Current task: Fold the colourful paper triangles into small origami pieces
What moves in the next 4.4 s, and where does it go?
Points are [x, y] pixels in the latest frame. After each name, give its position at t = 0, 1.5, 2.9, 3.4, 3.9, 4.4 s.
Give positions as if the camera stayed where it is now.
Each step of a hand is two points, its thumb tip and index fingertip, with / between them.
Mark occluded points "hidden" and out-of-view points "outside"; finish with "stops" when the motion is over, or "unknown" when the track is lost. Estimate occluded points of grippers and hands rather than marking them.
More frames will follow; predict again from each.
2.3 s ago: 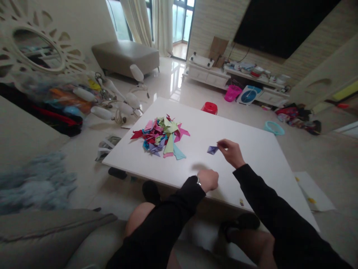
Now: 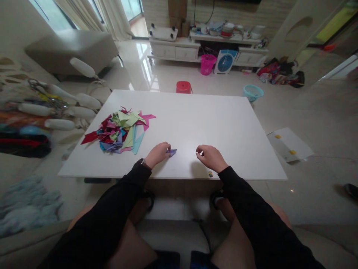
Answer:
green origami piece: hidden hidden [183, 149] [186, 153] [190, 148] [189, 158]
left hand: [170, 153]/[170, 153] [119, 136]/[113, 135] [180, 153]/[184, 148] [184, 154]/[188, 152] [177, 151]/[183, 143] [171, 158]/[171, 160]
right hand: [198, 153]/[197, 154] [195, 156]/[195, 158] [188, 151]/[184, 149] [188, 157]/[185, 153] [193, 148]/[193, 151] [193, 158]/[193, 160]

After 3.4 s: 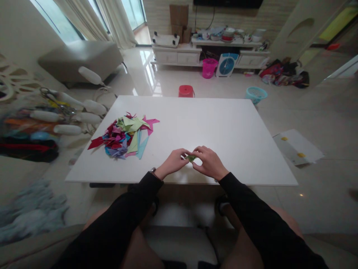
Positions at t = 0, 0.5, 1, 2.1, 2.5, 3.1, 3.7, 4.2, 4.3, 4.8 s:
purple origami piece: hidden hidden [177, 158] [181, 161] [185, 163] stops
green origami piece: [191, 158] [195, 152] [194, 163] stops
left hand: [189, 159]/[193, 156] [182, 155]/[188, 147] [175, 162]/[176, 164] [178, 160]/[177, 162] [182, 162]/[181, 162] stops
right hand: [193, 162]/[190, 157] [198, 153]/[198, 155] [198, 162]/[198, 164] [196, 163]/[196, 165] [196, 161]/[196, 162] [193, 158]/[195, 157] [193, 162]/[195, 163] [195, 162]/[197, 163] [196, 160]/[197, 161] [195, 162]/[198, 163]

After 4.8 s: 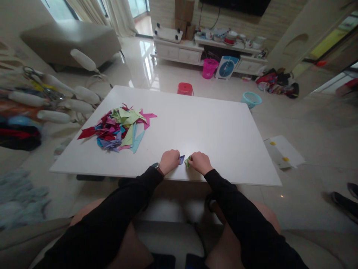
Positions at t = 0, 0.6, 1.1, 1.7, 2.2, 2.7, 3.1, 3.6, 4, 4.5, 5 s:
red origami piece: hidden hidden hidden hidden hidden hidden [150, 125] [191, 147] stops
left hand: [179, 159]/[177, 160] [180, 162]/[178, 161] [182, 159]/[179, 161] [118, 139]/[114, 139] [115, 141]/[116, 140] [118, 134]/[117, 131] [154, 130]/[152, 123] [193, 150]/[192, 147] [194, 150]/[193, 150] [193, 152]/[193, 147] [191, 149]/[192, 147]
right hand: [190, 160]/[193, 161] [189, 160]/[193, 161] [189, 159]/[192, 162] [190, 158]/[194, 162] [192, 159]/[194, 162] [192, 158]/[194, 161] [194, 156]/[196, 158] [194, 148]/[193, 142] [193, 150]/[193, 150] stops

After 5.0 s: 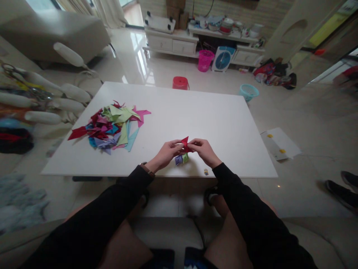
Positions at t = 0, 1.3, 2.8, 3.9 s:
red origami piece: [186, 145] [185, 143] [176, 140] [182, 151]
left hand: [185, 144]/[187, 142] [185, 144]/[185, 139] [172, 141]/[173, 141] [163, 143]/[166, 138]
right hand: [186, 145]/[187, 147] [190, 141]/[190, 144] [195, 147]/[192, 142] [196, 151]/[193, 149]

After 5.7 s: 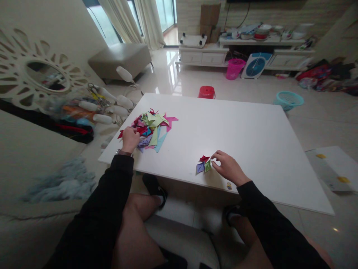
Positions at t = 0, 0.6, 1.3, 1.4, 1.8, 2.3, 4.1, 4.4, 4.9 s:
red origami piece: hidden [201, 149] [215, 160] [217, 161] [219, 162] [215, 164] stops
blue origami piece: hidden hidden hidden hidden hidden hidden hidden [193, 134] [212, 152]
left hand: [137, 133]/[140, 131] [194, 148]/[198, 150] [208, 160]/[213, 160] [205, 157]/[211, 155] [201, 160]/[203, 160] [198, 159]/[201, 159] [157, 135]/[157, 131] [191, 148]/[196, 142] [206, 166]/[213, 163]
right hand: [212, 161]/[211, 162] [215, 153]/[212, 151] [217, 160]/[217, 163] [220, 160]/[220, 162] [221, 162]/[222, 164] [216, 163]/[218, 165] [218, 161]/[218, 163] [220, 156]/[219, 157] [213, 158]/[214, 158]

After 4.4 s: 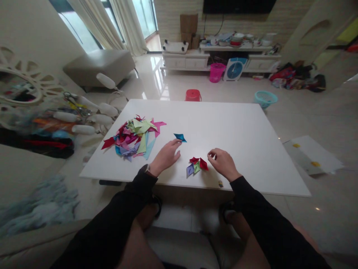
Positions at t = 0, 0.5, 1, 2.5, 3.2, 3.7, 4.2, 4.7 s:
blue origami piece: [180, 137] [201, 153] [201, 154] [200, 162] [196, 161] [186, 156] [186, 163] [188, 162]
left hand: [179, 151]/[184, 145] [196, 167]/[202, 164] [197, 170]/[204, 166] [197, 164]/[198, 163] [195, 163]/[195, 164] [184, 157]/[184, 159] [183, 164]/[183, 165] [187, 162]/[185, 162]
right hand: [209, 156]/[208, 158] [202, 159]/[203, 158] [204, 159]/[203, 161] [199, 164]/[199, 164] [200, 165]/[197, 165] [202, 164]/[196, 158] [202, 164]/[199, 162] [202, 164]/[199, 162]

